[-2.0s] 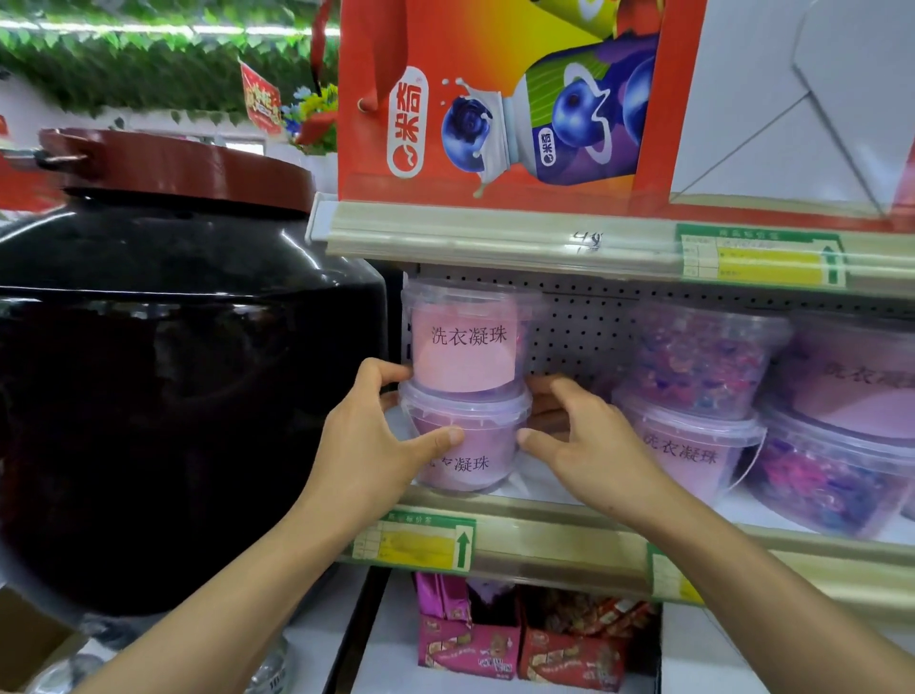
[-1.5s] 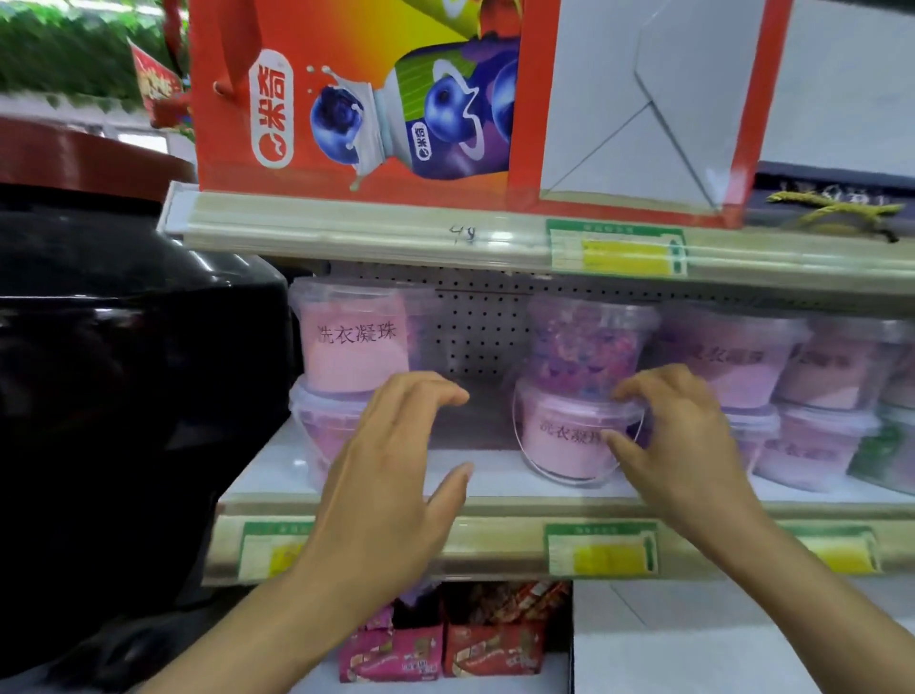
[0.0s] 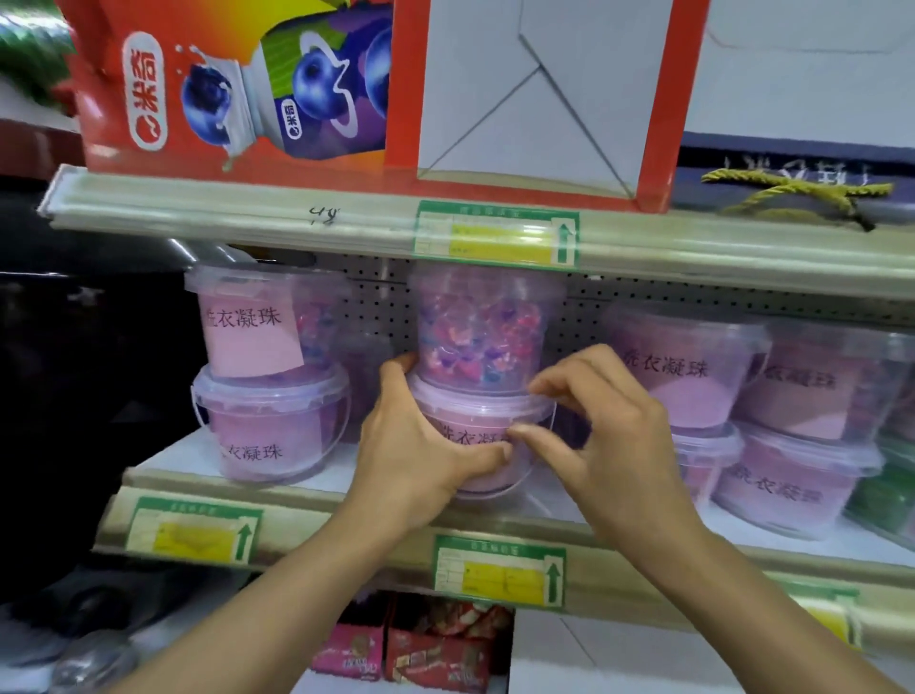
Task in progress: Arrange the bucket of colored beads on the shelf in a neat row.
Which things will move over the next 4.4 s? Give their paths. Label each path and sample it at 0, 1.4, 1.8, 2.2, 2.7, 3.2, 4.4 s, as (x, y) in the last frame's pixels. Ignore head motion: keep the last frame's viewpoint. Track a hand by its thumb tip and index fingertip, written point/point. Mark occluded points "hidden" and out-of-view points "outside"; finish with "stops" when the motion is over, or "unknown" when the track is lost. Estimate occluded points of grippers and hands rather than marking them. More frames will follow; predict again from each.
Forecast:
stack of two pink bead buckets: (482, 379) (307, 437) (312, 435) (424, 406) (450, 385) stops
left hand: (518, 450)/(436, 355) (352, 567)/(252, 404) (362, 567)/(259, 403) (466, 514)/(367, 379) (479, 456)/(397, 366) (466, 457)/(393, 370) (425, 420)/(381, 326)
right hand: (510, 424)/(532, 394) (480, 384)/(469, 355) (478, 382)/(469, 352) (519, 337)/(498, 365) (470, 416)/(490, 373) (462, 418)/(485, 365) (493, 368)/(517, 347)

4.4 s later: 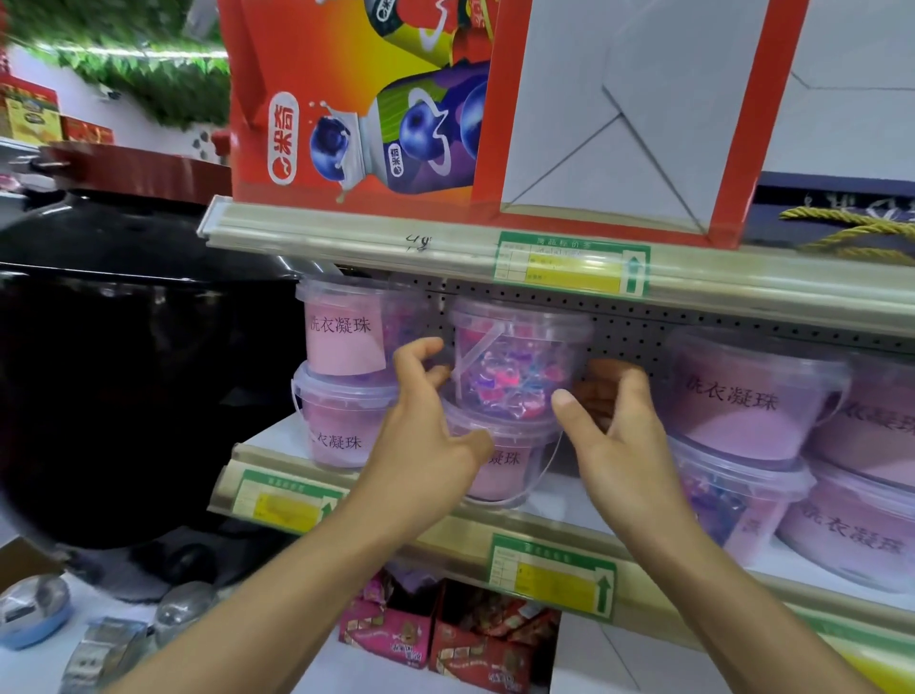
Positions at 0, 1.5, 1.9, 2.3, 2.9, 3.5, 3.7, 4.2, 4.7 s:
stack of two pink bead buckets: (743, 441) (743, 441) (743, 441) (743, 441) (743, 441) (722, 447) (716, 449) stops
left hand: (490, 426)/(457, 339) (462, 440)/(442, 357) (452, 442)/(437, 368) (484, 478)/(497, 390) (675, 517)/(672, 433) (699, 462)/(663, 363) (680, 483)/(675, 385) (686, 497)/(675, 394) (743, 531)/(657, 413)
right hand: (556, 384)/(580, 366) (535, 389)/(545, 390) (543, 393)/(554, 390) (633, 466)/(642, 428) (779, 507)/(785, 471) (764, 456)/(789, 386) (766, 450)/(769, 394) (749, 471)/(761, 405) (779, 502)/(763, 453)

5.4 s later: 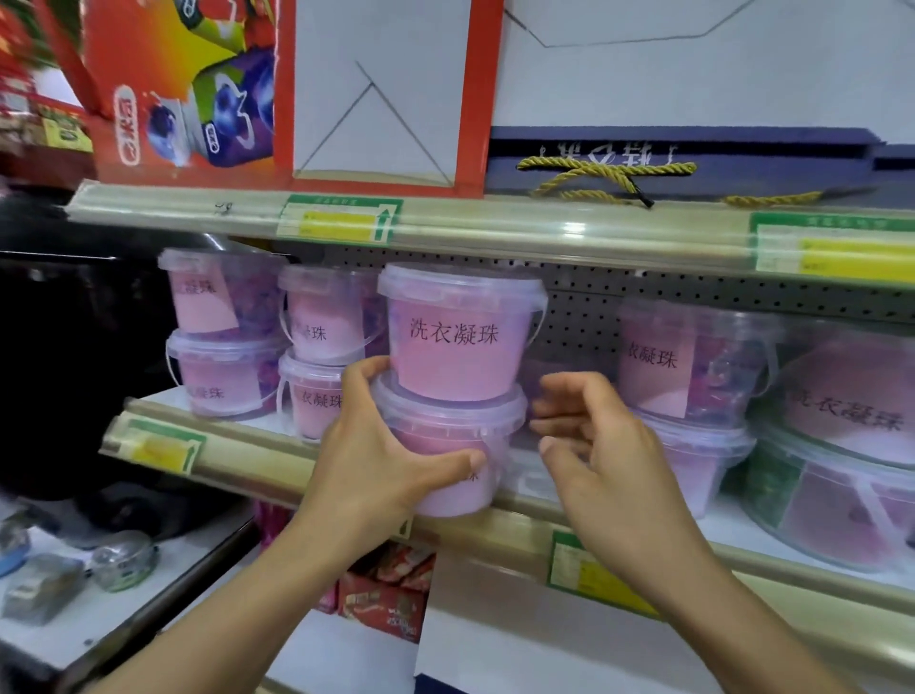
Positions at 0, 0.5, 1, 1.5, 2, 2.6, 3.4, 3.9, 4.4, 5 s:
stack of two pink bead buckets: (456, 389) (364, 386) (332, 389) (322, 387) (325, 387) (421, 376) (467, 372) stops
single pink bead bucket: (550, 389) (533, 386) (498, 390) (496, 383) (479, 382) hidden hidden hidden hidden hidden
left hand: (491, 469)/(403, 353) (400, 467)/(317, 353) (354, 476)/(291, 362) (342, 476)/(282, 354) (347, 476)/(285, 353) (445, 459)/(377, 350) (466, 421)/(419, 358) (418, 438)/(411, 354) (475, 473)/(478, 402) (655, 442)/(626, 352)
right hand: (543, 433)/(529, 383) (516, 370)/(522, 347) (524, 385)/(521, 343) (529, 377)/(515, 360) (510, 368)/(500, 355) (526, 392)/(496, 356) (496, 414)/(505, 364) (485, 417)/(500, 368) (698, 465)/(727, 414) (710, 462)/(735, 388)

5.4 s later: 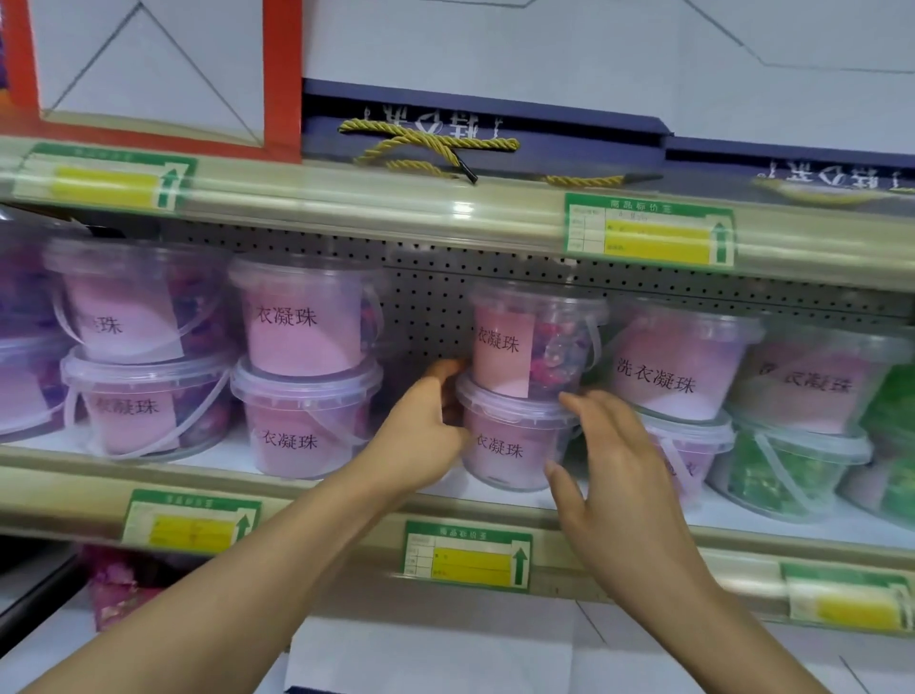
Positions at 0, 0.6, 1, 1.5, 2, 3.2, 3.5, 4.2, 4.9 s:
stack of two pink bead buckets: (525, 384) (506, 387) (508, 382) (445, 417) (350, 431) (274, 437) (263, 436) (270, 436) (350, 421)
single pink bead bucket: hidden hidden hidden (520, 389) (492, 382) (457, 391) (466, 387) (458, 383) (473, 383)
left hand: (471, 442)/(488, 373) (524, 462)/(454, 360) (549, 433)/(462, 354) (501, 495)/(382, 367) (408, 530)/(283, 371) (318, 539)/(210, 380) (306, 544)/(200, 381) (317, 539)/(205, 381) (396, 524)/(289, 367)
right hand: (548, 459)/(557, 383) (549, 456)/(544, 384) (565, 455)/(553, 371) (530, 414)/(530, 388) (483, 368)/(487, 348) (474, 390)/(453, 350) (497, 391)/(488, 362) (496, 375)/(485, 350) (505, 367)/(484, 331)

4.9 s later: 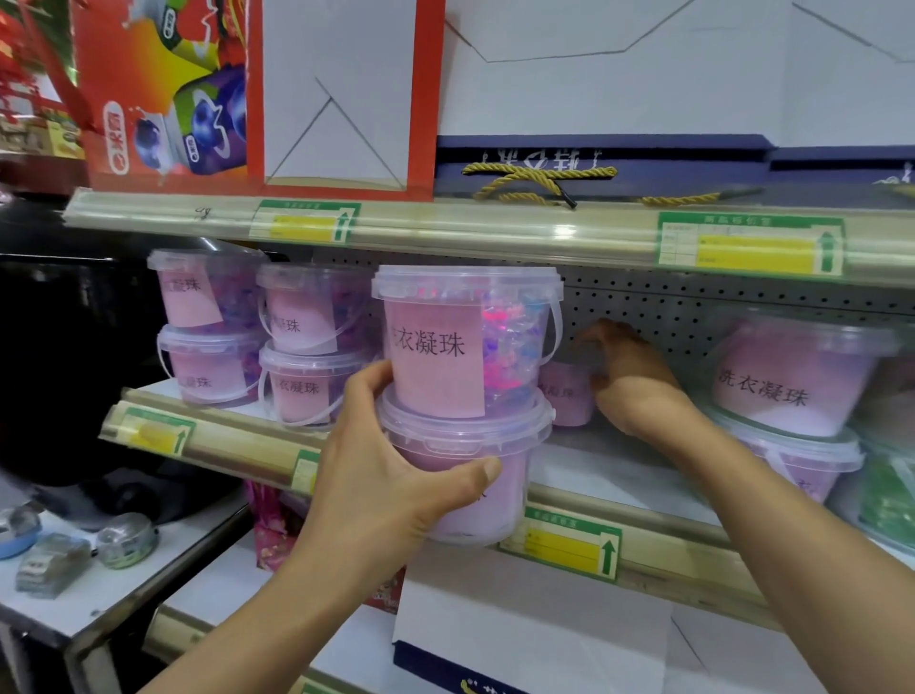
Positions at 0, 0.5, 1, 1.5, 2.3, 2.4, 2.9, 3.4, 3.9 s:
stack of two pink bead buckets: (466, 401) (564, 386) (565, 387) (555, 386) stops
stack of two green bead buckets: (791, 408) (791, 408) (791, 408) (791, 408) (760, 422) (760, 421) (765, 422) (726, 417) (719, 415)
left hand: (500, 482)/(421, 357) (591, 443)/(520, 357) (564, 449)/(515, 354) (537, 468)/(511, 363) (760, 464)/(698, 363) (756, 451)/(689, 353) (733, 464)/(701, 367) (739, 489)/(691, 386) (767, 486)/(682, 387)
right hand: (601, 373)/(581, 338) (627, 426)/(602, 380) (593, 435)/(596, 377) (717, 427)/(730, 381) (829, 488)/(825, 444) (853, 464)/(869, 408) (845, 463)/(826, 381) (801, 484)/(802, 410) (773, 464)/(804, 437)

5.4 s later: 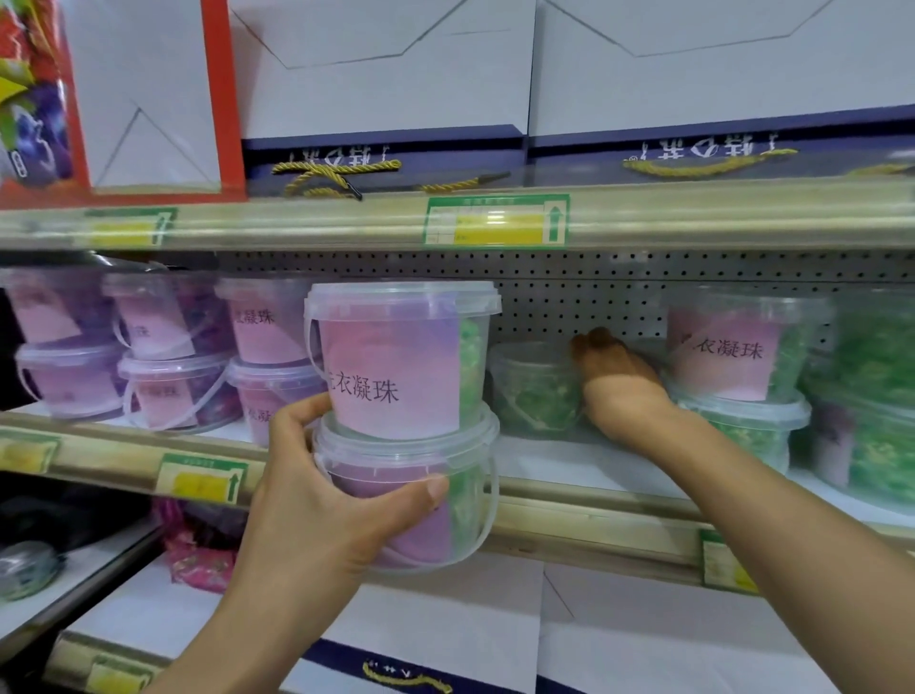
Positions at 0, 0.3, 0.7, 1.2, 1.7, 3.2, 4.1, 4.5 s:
stack of two green bead buckets: (405, 424) (389, 427) (366, 428) (345, 422) (421, 423) (525, 379) (517, 379) (515, 378)
single green bead bucket: (539, 386) (519, 393) (526, 390) (530, 382) (555, 383) hidden hidden hidden
left hand: (444, 499)/(354, 392) (435, 512)/(345, 395) (415, 513)/(331, 394) (393, 502)/(312, 390) (469, 511)/(381, 384) (513, 458)/(475, 354) (484, 484)/(485, 370) (488, 477)/(479, 360)
right hand: (601, 380)/(575, 339) (525, 372)/(512, 346) (553, 375)/(539, 341) (568, 368)/(556, 359) (592, 352)/(566, 333) (538, 376)/(600, 333) (571, 415)/(586, 382) (552, 409)/(576, 379)

